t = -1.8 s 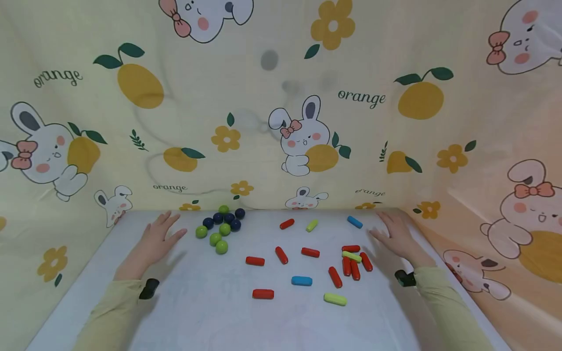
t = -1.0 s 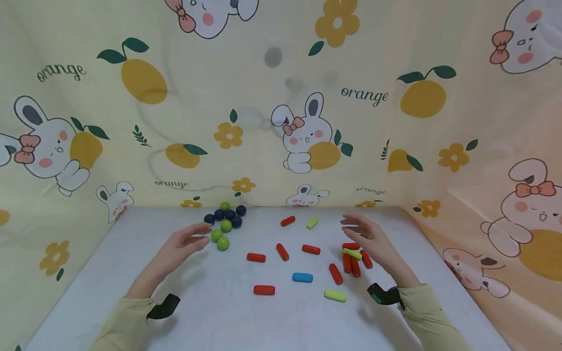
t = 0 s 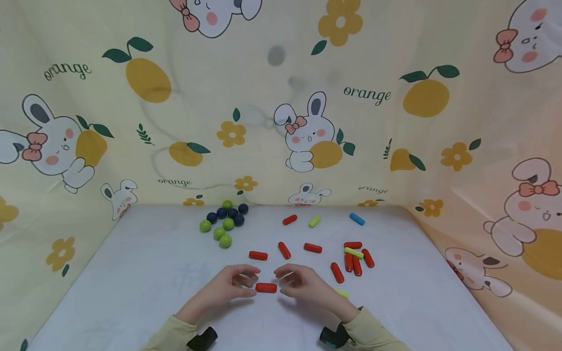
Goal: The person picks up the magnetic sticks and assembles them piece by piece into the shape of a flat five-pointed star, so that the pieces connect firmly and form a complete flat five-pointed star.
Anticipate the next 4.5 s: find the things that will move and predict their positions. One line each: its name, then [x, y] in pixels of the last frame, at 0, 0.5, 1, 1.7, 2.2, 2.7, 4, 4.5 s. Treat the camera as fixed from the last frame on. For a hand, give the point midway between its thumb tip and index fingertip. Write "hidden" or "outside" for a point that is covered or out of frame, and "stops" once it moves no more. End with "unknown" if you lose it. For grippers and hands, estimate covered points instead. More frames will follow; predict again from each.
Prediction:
green magnetic ball: [225, 241] [225, 241] [225, 241] [225, 241] [225, 241] [225, 240] [227, 256] [242, 274]
left hand: [264, 280] [265, 286] [265, 286] [261, 284] [234, 247] [230, 237] [236, 254] [251, 271]
right hand: [283, 281] [277, 284] [273, 285] stops

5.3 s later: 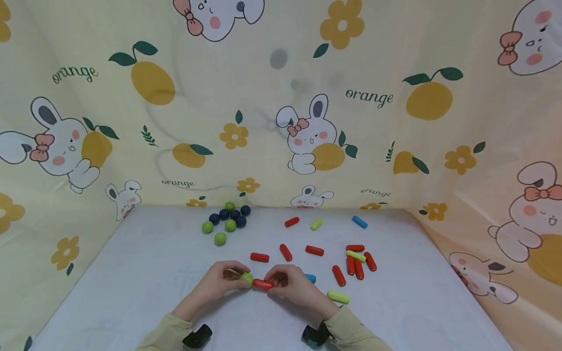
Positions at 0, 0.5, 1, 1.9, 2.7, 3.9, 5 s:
red magnetic stick: [260, 257] [260, 257] [260, 257] [260, 257] [260, 259] [256, 271] [253, 267]
right hand: [271, 285] [269, 288] [276, 275] [270, 256] [269, 258] [266, 267] [269, 269]

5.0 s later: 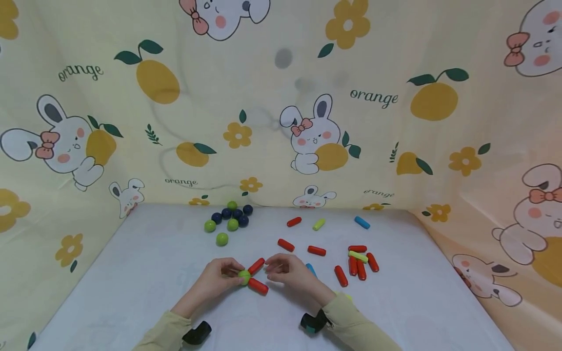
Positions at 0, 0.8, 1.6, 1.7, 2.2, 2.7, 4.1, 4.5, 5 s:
red magnetic stick: [258, 287] [263, 281] [268, 271] [267, 272] [267, 270] stops
green magnetic ball: [244, 278] [248, 285] [262, 287] [261, 287] [268, 287] [271, 285] stops
red magnetic stick: [256, 266] [248, 269] [249, 278] [250, 278] [253, 284] [257, 288] stops
green magnetic ball: [222, 239] [222, 239] [222, 239] [222, 239] [222, 239] [222, 239] [224, 243] [235, 249] [251, 255]
left hand: [251, 275] [254, 274] [258, 281] [259, 282] [261, 287] [259, 279] [233, 241] [243, 247] [258, 252]
right hand: [271, 269] [272, 273] [275, 267] [274, 273] [271, 281] [274, 281] stops

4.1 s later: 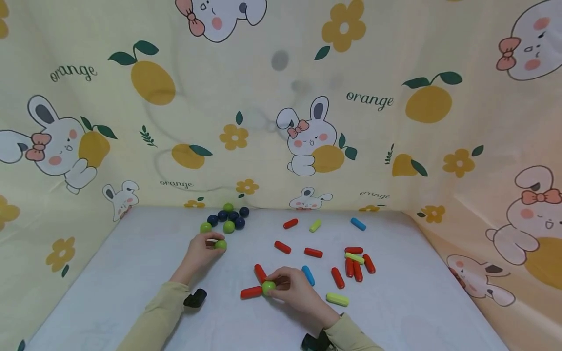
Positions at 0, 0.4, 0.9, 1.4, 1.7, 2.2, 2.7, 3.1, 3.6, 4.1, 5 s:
green magnetic ball: [220, 246] [232, 251] [248, 257] [253, 258] [255, 258] [257, 259] [260, 259] stops
green magnetic ball: [205, 228] [205, 228] [205, 228] [205, 228] [205, 228] [205, 228] [205, 228] [206, 231] [208, 241] [225, 269] [232, 274]
left hand: [229, 244] [240, 249] [254, 254] [256, 252] [256, 248] [238, 237] [212, 216] [211, 219] [218, 239] [234, 265] [242, 271]

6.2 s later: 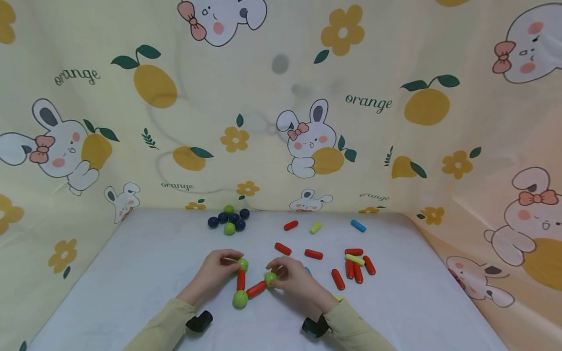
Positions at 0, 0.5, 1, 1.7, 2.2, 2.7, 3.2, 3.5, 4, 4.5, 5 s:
red magnetic stick: [256, 290] [248, 292] [248, 292] [248, 292] [248, 293] [248, 293] [248, 293] [247, 293] [248, 291] [267, 286] [274, 280]
green magnetic ball: [240, 299] [230, 293] [229, 293] [229, 293] [229, 294] [229, 294] [229, 295] [229, 295] [230, 295] [255, 300] [268, 298]
red magnetic stick: [241, 280] [239, 279] [239, 279] [240, 277] [240, 278] [240, 278] [240, 278] [238, 278] [238, 277] [248, 282] [256, 285]
green magnetic ball: [270, 279] [265, 291] [266, 292] [265, 293] [265, 292] [265, 293] [265, 291] [265, 292] [265, 288] [278, 273] [278, 265]
red magnetic stick: [283, 249] [283, 249] [283, 249] [282, 247] [268, 257] [262, 258] [261, 256] [260, 257] [258, 254] [248, 251] [242, 256]
right hand: [273, 275] [270, 288] [282, 261] [288, 248] [274, 256] [268, 254] [269, 250] [272, 257] [267, 286] [280, 272] [281, 263]

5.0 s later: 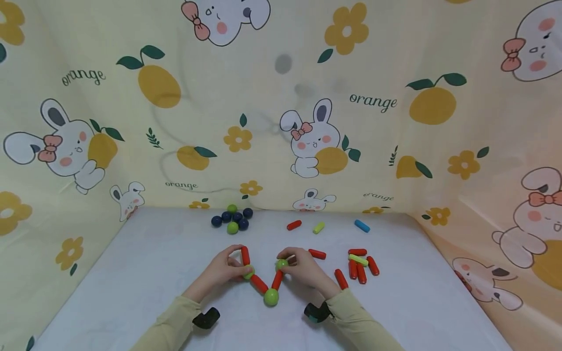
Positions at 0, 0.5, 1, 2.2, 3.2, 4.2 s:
green magnetic ball: [271, 297] [282, 295] stops
left hand: [254, 257] [251, 261] [247, 259] [244, 251] [234, 210] [243, 229]
right hand: [284, 263] [285, 257] [282, 251] [257, 274] stops

